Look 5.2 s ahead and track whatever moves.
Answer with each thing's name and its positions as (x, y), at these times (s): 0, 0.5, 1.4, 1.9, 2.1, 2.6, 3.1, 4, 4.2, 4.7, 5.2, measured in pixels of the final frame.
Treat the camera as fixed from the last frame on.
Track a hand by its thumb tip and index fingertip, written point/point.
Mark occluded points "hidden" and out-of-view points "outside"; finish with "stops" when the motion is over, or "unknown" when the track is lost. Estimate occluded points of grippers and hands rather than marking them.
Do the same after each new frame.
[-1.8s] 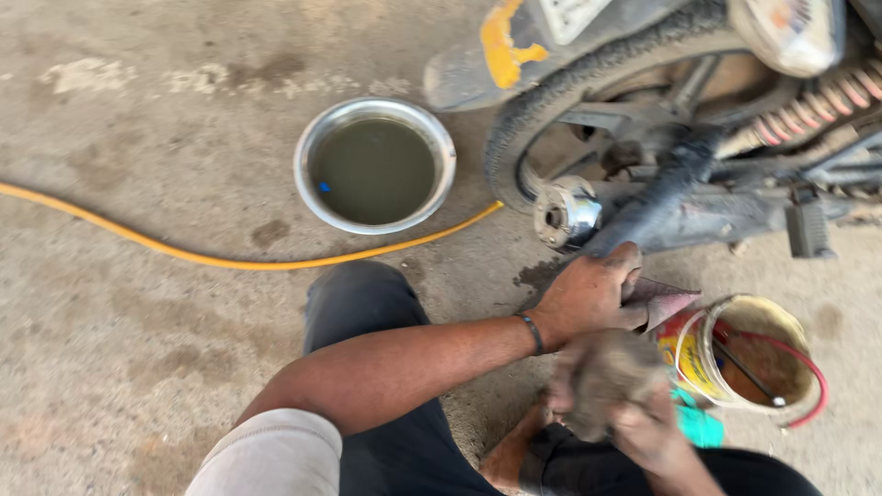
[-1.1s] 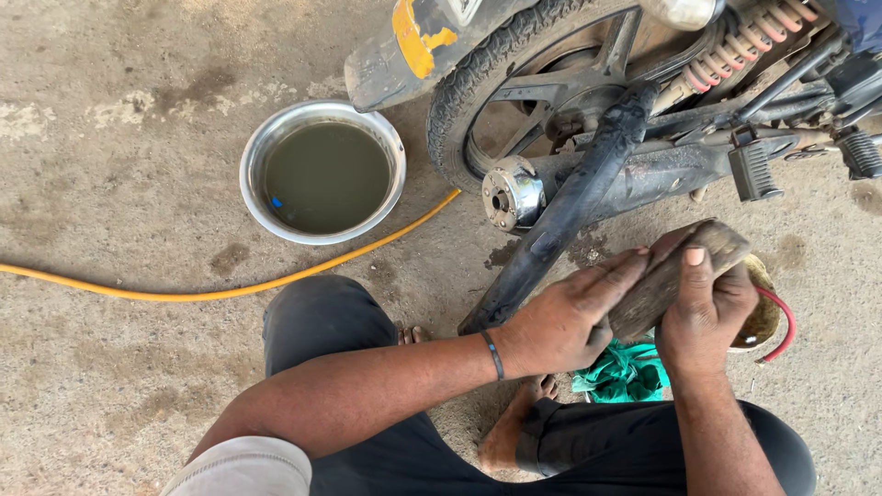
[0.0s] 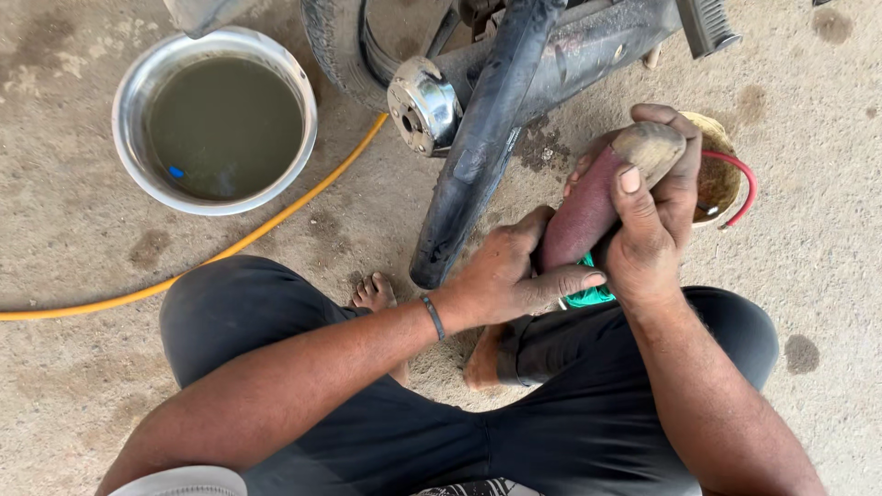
wooden block with maroon sandpaper: (604, 197) (586, 209) (582, 221) (574, 223) (574, 224) (651, 151) (489, 254) (638, 148) (525, 242) (640, 155) (541, 245)
black rubber inner tube: (480, 145) (480, 145) (480, 145) (513, 168) (535, 175) (593, 176) (636, 149) (596, 158) (621, 141) (610, 173) (616, 156)
left hand: (592, 289)/(559, 239) (580, 293)/(567, 263) (486, 217)/(448, 215) (485, 182)/(466, 188) (500, 173)/(496, 167) (527, 192)/(512, 184) (514, 189)/(505, 178) (514, 190)/(487, 184) (507, 190)/(507, 186) (522, 204)/(499, 196) (520, 197)/(523, 182)
right hand: (622, 189)/(639, 136) (607, 177)/(639, 138) (570, 184)/(595, 114) (581, 167)/(583, 150) (584, 169)/(589, 148) (686, 105)/(699, 105) (582, 139)/(600, 111) (645, 121)/(646, 108) (566, 175)/(572, 163) (654, 125)/(664, 115) (588, 169)/(595, 151)

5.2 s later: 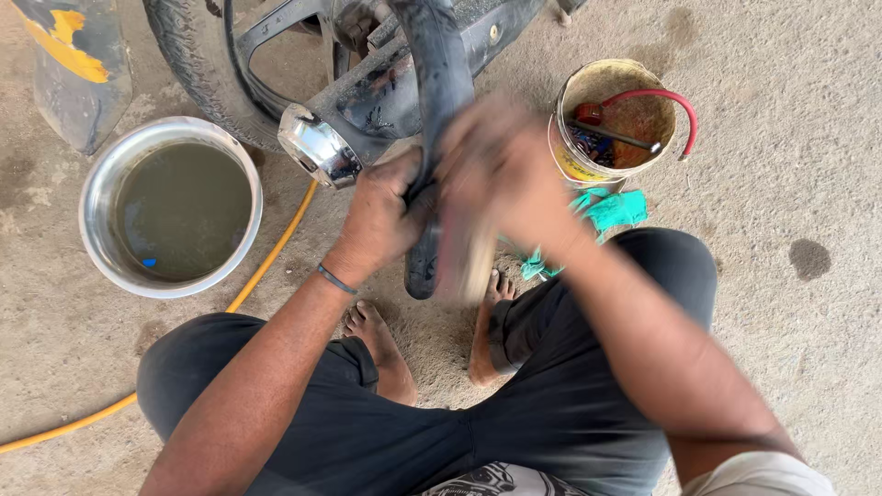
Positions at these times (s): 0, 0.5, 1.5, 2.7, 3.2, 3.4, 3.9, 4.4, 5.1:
wooden block with maroon sandpaper: (469, 220) (480, 163) (459, 243) (458, 193) (517, 106) (452, 226) (525, 100) (479, 241) (490, 188)
black rubber inner tube: (441, 124) (442, 141) (442, 123) (432, 127) (447, 140) (441, 119) (454, 141) (452, 121) (442, 133)
left hand: (437, 183)/(433, 169) (444, 192)/(426, 188) (427, 190)/(425, 181) (437, 200)/(427, 187) (443, 199)/(424, 189) (431, 195)/(435, 173) (444, 194)/(435, 185) (442, 196)/(443, 176) (438, 190)/(433, 176)
right hand: (483, 135)/(482, 116) (496, 116)/(491, 102) (464, 166)/(463, 151) (466, 129)/(469, 110) (526, 60)/(530, 46) (464, 144)/(461, 135) (528, 71)/(535, 61) (511, 98)/(510, 105) (491, 134)/(492, 133)

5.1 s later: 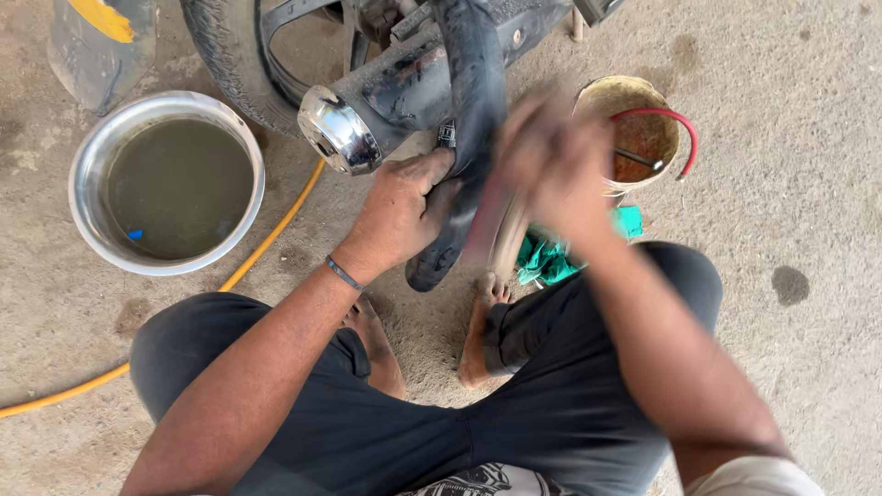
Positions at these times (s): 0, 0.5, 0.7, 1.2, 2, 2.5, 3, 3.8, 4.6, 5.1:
wooden block with maroon sandpaper: (513, 190) (490, 203) (539, 145) (469, 232) (506, 133) (550, 121) (475, 220) (502, 175) (669, 130) (519, 141)
black rubber inner tube: (475, 131) (479, 116) (482, 133) (473, 113) (470, 125) (481, 131) (484, 107) (483, 119) (463, 140) (471, 141)
left hand: (455, 188)/(452, 174) (453, 198)/(466, 168) (460, 190)/(458, 170) (435, 185)/(446, 167) (450, 193)/(457, 168) (455, 187)/(457, 155) (448, 187)/(461, 157) (462, 192)/(468, 168) (468, 198)/(460, 183) (466, 186)/(454, 173)
right hand: (520, 138)/(521, 136) (506, 153)/(500, 150) (562, 98)/(548, 98) (480, 182)/(481, 173) (527, 97)/(526, 91) (554, 80)/(551, 70) (495, 170)/(494, 156) (504, 133)/(517, 132) (687, 67)/(664, 77) (538, 108)/(536, 95)

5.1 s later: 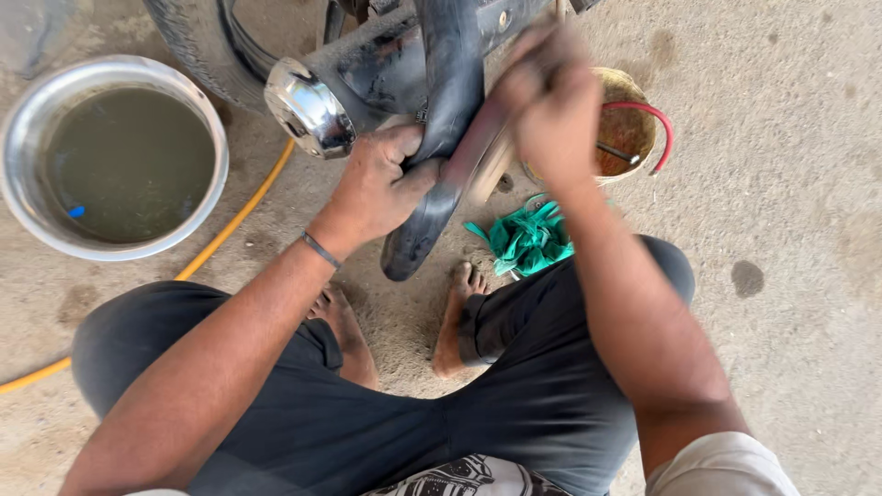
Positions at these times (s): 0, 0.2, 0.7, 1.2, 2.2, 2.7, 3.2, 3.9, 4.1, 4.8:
wooden block with maroon sandpaper: (499, 124) (478, 218) (494, 136) (557, 97) (524, 110) (521, 126) (457, 205) (452, 224) (539, 103) (537, 101)
black rubber inner tube: (449, 121) (449, 121) (451, 118) (452, 116) (448, 122) (453, 116) (459, 92) (469, 97) (464, 132) (461, 125)
right hand: (520, 91)/(519, 76) (501, 125)/(500, 122) (520, 96)/(518, 84) (568, 67)/(561, 54) (530, 79)/(528, 65) (520, 91)/(516, 81) (502, 108)/(501, 102) (515, 105)/(511, 101) (551, 69)/(550, 67) (549, 78)/(544, 72)

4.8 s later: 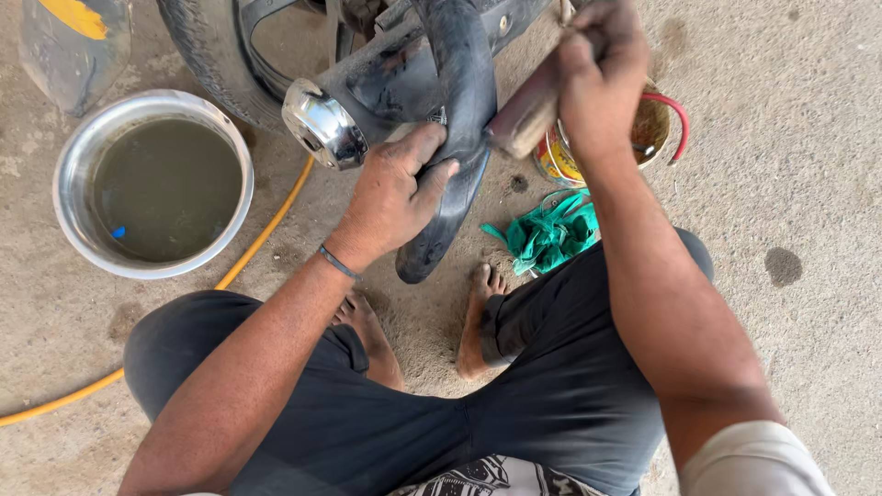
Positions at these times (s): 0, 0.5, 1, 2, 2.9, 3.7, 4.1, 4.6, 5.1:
wooden block with maroon sandpaper: (542, 94) (499, 199) (490, 161) (523, 142) (554, 123) (532, 151) (510, 168) (476, 206) (522, 111)
black rubber inner tube: (467, 124) (464, 123) (463, 120) (462, 134) (477, 128) (473, 132) (464, 122) (468, 99) (451, 124)
left hand: (451, 166)/(442, 144) (449, 163)/(439, 143) (449, 172)/(442, 156) (458, 188)/(449, 168) (457, 187)/(439, 188) (453, 175)/(431, 173) (448, 170)/(445, 165) (445, 187)/(439, 177) (451, 201)/(448, 176)
right hand: (552, 70)/(547, 64) (525, 103)/(524, 101) (510, 127)/(507, 119) (513, 87)/(530, 80) (558, 74)/(556, 65) (552, 76)/(554, 79) (527, 96)/(529, 100) (506, 138)/(504, 127) (527, 84)/(536, 68)

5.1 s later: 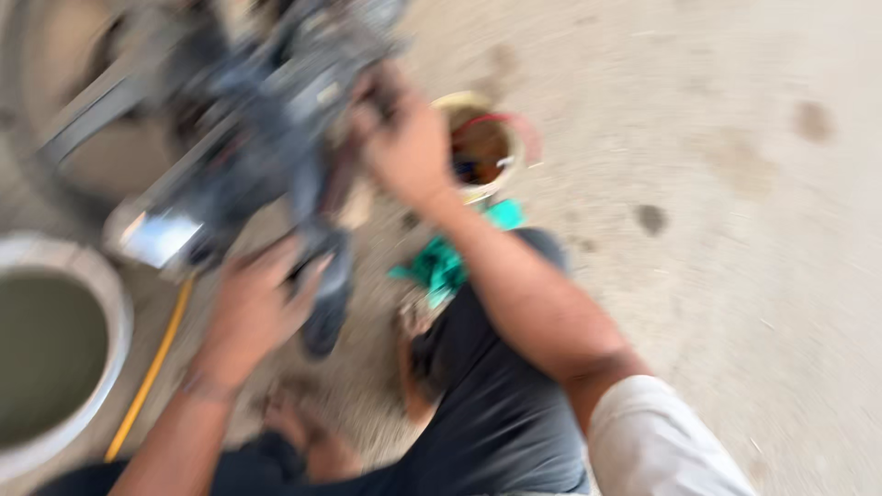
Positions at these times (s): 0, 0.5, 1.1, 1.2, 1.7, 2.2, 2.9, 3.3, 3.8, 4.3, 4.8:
wooden block with maroon sandpaper: (356, 158) (335, 259) (356, 145) (360, 179) (352, 272) (363, 154) (363, 169) (366, 157) (375, 210) (355, 229) (369, 169)
black rubber inner tube: (300, 186) (286, 163) (315, 182) (310, 182) (310, 162) (324, 193) (326, 185) (327, 186) (328, 179) (314, 186) (317, 190)
left hand: (327, 257)/(317, 235) (313, 259)/(296, 244) (336, 243)/(313, 228) (329, 242)/(308, 231) (321, 246)/(307, 223) (335, 243)/(316, 221) (332, 256)/(321, 223) (332, 250)/(316, 215) (334, 247)/(315, 203) (327, 252)/(310, 206) (333, 250)/(327, 233)
right hand: (349, 134)/(352, 117) (339, 159)/(338, 140) (347, 118)/(349, 105) (347, 139)/(343, 125) (337, 187)/(337, 178) (357, 113)/(351, 103) (361, 132)/(358, 125) (357, 116)/(352, 104) (363, 153)/(359, 136) (350, 175)/(346, 162) (368, 148)/(365, 140)

